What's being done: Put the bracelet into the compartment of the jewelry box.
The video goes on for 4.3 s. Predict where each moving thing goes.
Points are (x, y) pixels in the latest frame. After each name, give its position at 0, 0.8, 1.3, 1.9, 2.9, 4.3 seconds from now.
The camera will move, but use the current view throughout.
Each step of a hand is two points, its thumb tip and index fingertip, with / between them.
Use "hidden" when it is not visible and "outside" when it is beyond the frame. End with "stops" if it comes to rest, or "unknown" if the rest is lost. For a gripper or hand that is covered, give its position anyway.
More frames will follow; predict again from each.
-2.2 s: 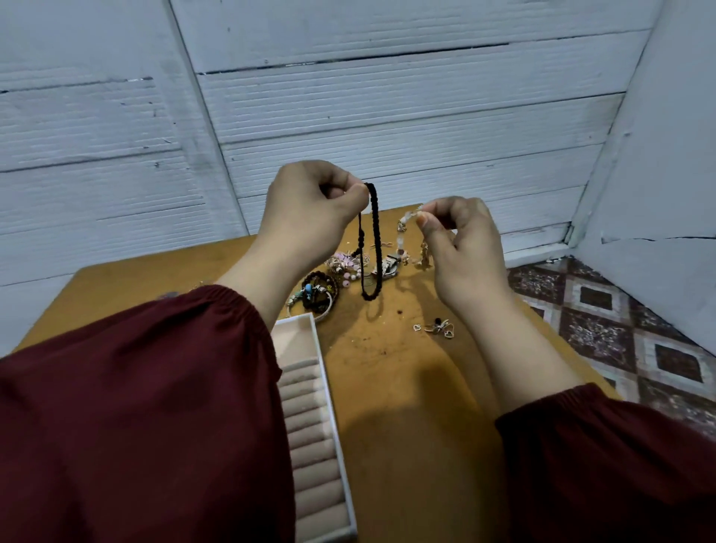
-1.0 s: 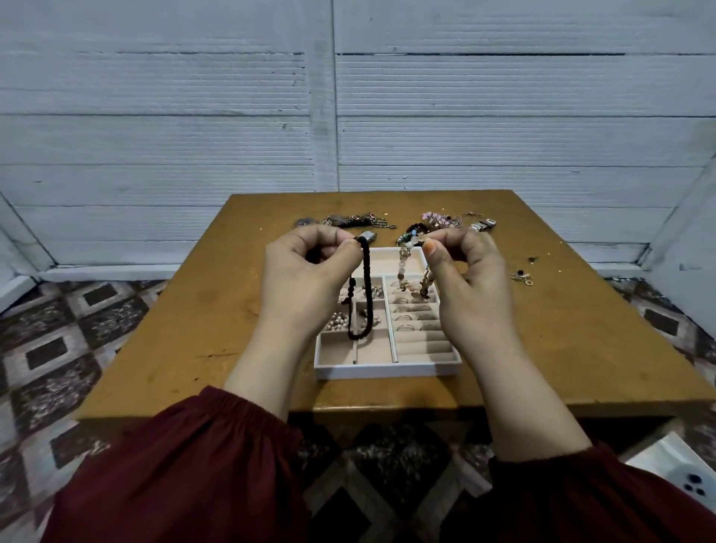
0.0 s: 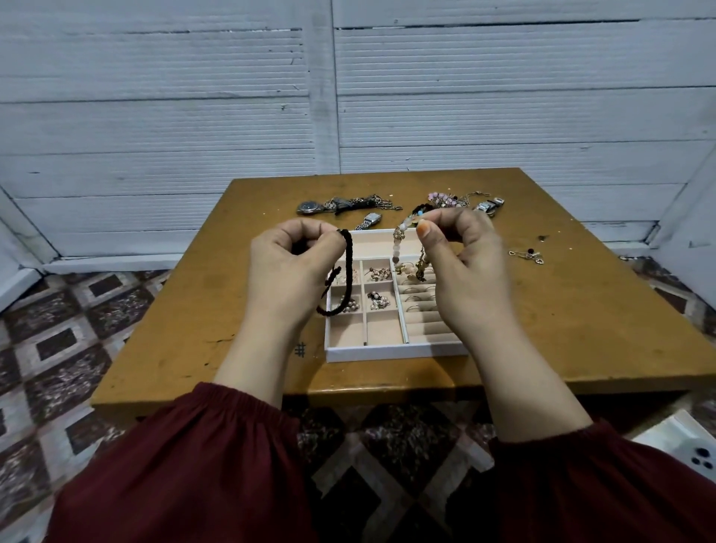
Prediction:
black braided cord bracelet: (339, 277) (349, 304) (352, 318) (349, 321) (347, 325) (352, 334)
left hand: (343, 232)/(344, 236) (344, 262)/(342, 272) (351, 323)/(345, 325) (350, 292)/(335, 311) (347, 309)/(346, 297) (342, 311)/(340, 314)

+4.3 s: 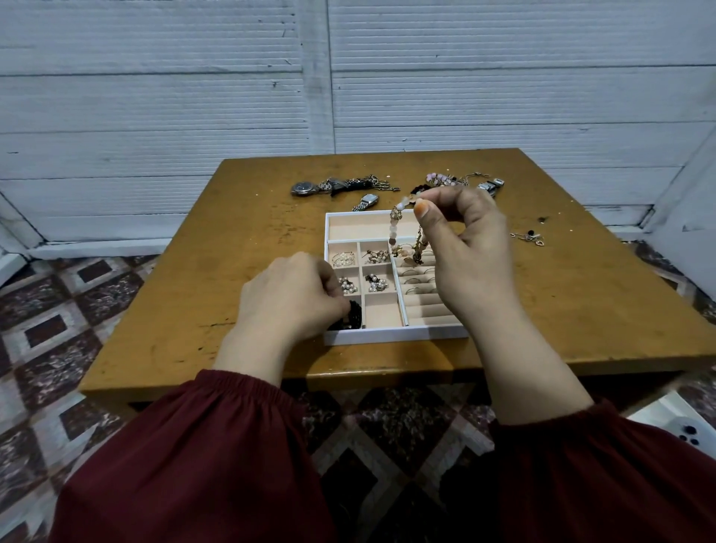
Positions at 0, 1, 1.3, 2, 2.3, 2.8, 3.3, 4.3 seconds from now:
pale bead bracelet with gold charms: (405, 231) (409, 230) (410, 232) (406, 237) (398, 257) (384, 299) (382, 305) (381, 309)
left hand: (340, 293)/(337, 296) (364, 264)/(363, 248) (368, 273)/(366, 250) (364, 272)/(367, 247) (338, 253)/(345, 236) (319, 255)/(330, 243) (314, 252)/(327, 240) (315, 247)/(328, 236)
right hand: (420, 197)/(415, 197) (423, 202)/(422, 201) (424, 201)/(422, 203) (417, 206)/(413, 206) (403, 229)/(403, 232) (388, 265)/(388, 274) (386, 277)/(392, 288) (368, 278)/(369, 278)

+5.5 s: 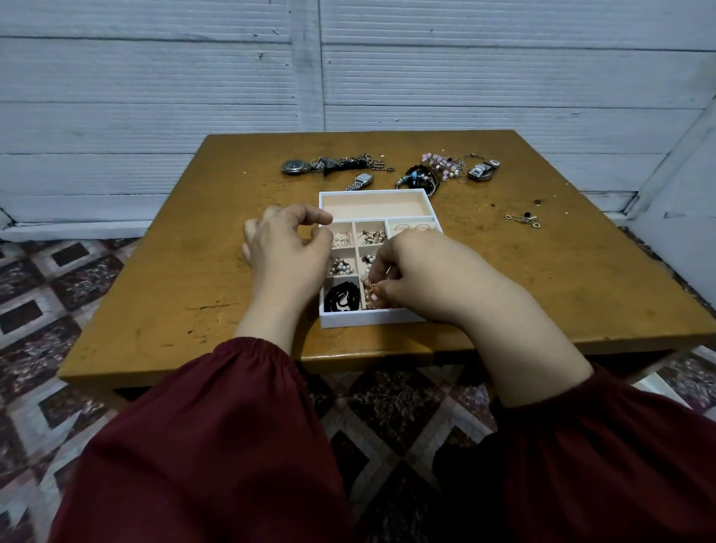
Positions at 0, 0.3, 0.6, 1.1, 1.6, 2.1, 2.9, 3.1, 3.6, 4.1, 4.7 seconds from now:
pink bead bracelet: (441, 166) (441, 166) (441, 166) (441, 166) (441, 166) (441, 166) (441, 166) (441, 166) (441, 166) (438, 161) (462, 147)
left hand: (318, 224)/(330, 213) (316, 223)/(329, 213) (316, 222)/(328, 212) (318, 223)/(330, 213) (323, 223)/(335, 213) (347, 219)/(361, 208) (416, 159)/(428, 157) (419, 146)/(432, 141) (418, 148)/(427, 144) (414, 154)/(420, 151) (418, 165)/(420, 166)
right hand: (374, 285)/(369, 280) (372, 284)/(361, 272) (381, 293)/(383, 284) (384, 287)/(381, 283) (391, 279)/(393, 282) (428, 238)/(428, 239) (462, 183)/(457, 176) (471, 168)/(463, 162) (463, 165)/(454, 161) (451, 159)/(453, 159) (472, 116)/(469, 117)

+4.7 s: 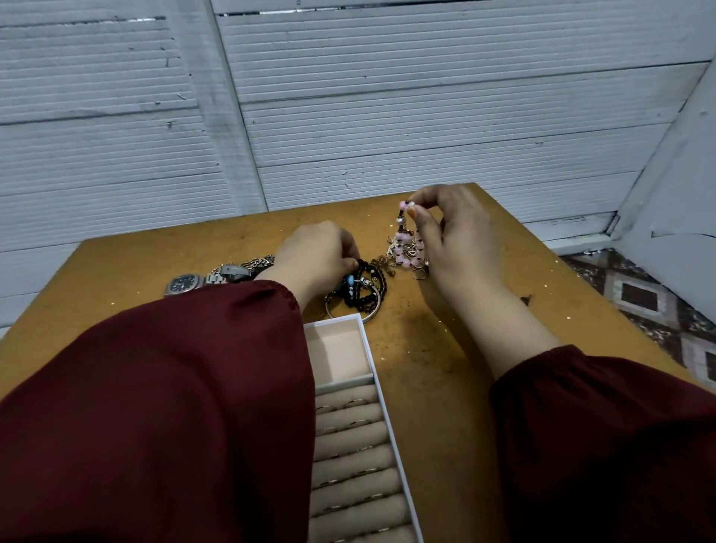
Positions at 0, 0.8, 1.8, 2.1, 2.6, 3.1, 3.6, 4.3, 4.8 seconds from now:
black bead bracelet with gold accent: (361, 278) (362, 256) (316, 233) (240, 274) (113, 475) (130, 477) (179, 456) (201, 448) (213, 436)
pink bead bracelet: (407, 238) (409, 234) (381, 219) (336, 251) (215, 428) (219, 461) (240, 449) (245, 436) (247, 437)
left hand: (356, 260)/(358, 261) (362, 217)/(362, 226) (307, 177)/(318, 178) (216, 201)/(240, 200) (98, 369)/(118, 373) (128, 400)/(121, 417) (165, 402)/(177, 398) (194, 424)/(177, 438) (211, 419)/(194, 426)
right hand: (413, 201)/(411, 200) (420, 199)/(417, 197) (392, 172)/(387, 171) (336, 189)/(335, 190) (214, 368)/(208, 358) (216, 407)/(211, 398) (240, 394)/(231, 393) (247, 386)/(241, 381) (244, 384)/(238, 383)

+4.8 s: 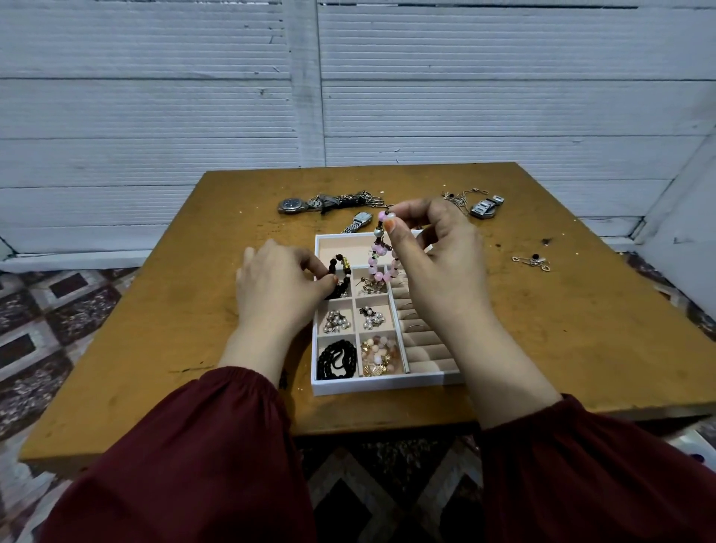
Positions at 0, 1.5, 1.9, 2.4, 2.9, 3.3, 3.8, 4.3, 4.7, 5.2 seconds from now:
pink bead bracelet: (383, 251) (383, 250) (375, 254) (370, 272) (368, 277) (361, 281) (366, 280) (364, 285) stops
left hand: (336, 268)/(325, 270) (337, 270)/(330, 275) (345, 268)/(337, 270) (321, 251)/(323, 249) (321, 250)/(322, 241) stops
right hand: (390, 215)/(390, 213) (390, 217)/(390, 214) (386, 222)/(386, 220) (385, 241)/(382, 241) (370, 258)/(371, 254) (363, 269)/(359, 270) (367, 258)/(357, 248) (373, 275)/(370, 284) (380, 274)/(365, 279) (359, 277)/(363, 279)

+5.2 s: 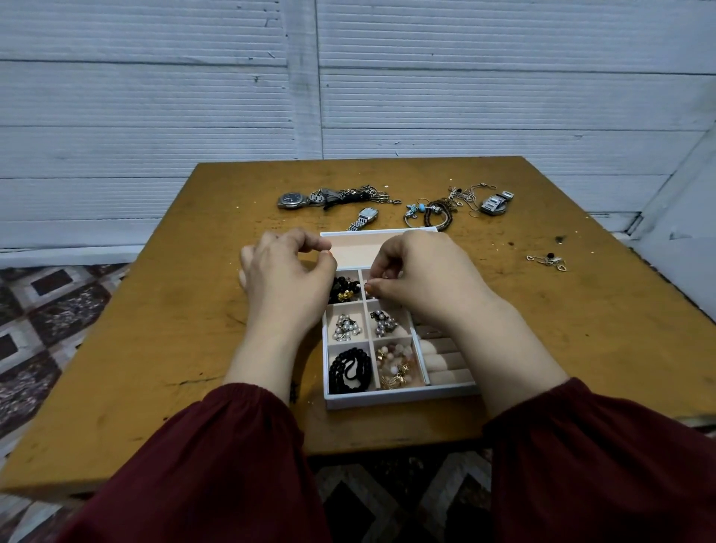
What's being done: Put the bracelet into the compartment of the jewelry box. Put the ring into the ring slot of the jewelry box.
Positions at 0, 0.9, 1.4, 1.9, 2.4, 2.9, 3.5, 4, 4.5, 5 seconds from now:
brown bead bracelet: (439, 215) (439, 215) (439, 215) (439, 215) (431, 214) (433, 198) (468, 166) (482, 165) (475, 168) (465, 160)
left hand: (324, 248)/(329, 241) (361, 232)/(369, 225) (413, 194)/(420, 192) (404, 179)/(413, 178) (391, 163)/(390, 170) (383, 165)/(382, 172) (411, 183)/(420, 187) (426, 201)/(414, 196) (424, 198)/(423, 191) (423, 184)/(429, 178)
right hand: (370, 279)/(374, 280) (407, 231)/(414, 232) (486, 194)/(484, 187) (459, 206)/(459, 208) (438, 205)/(461, 203) (447, 182)/(451, 188) (479, 148)/(481, 145) (494, 145)/(496, 143) (487, 149)/(489, 147) (481, 136)/(484, 133)

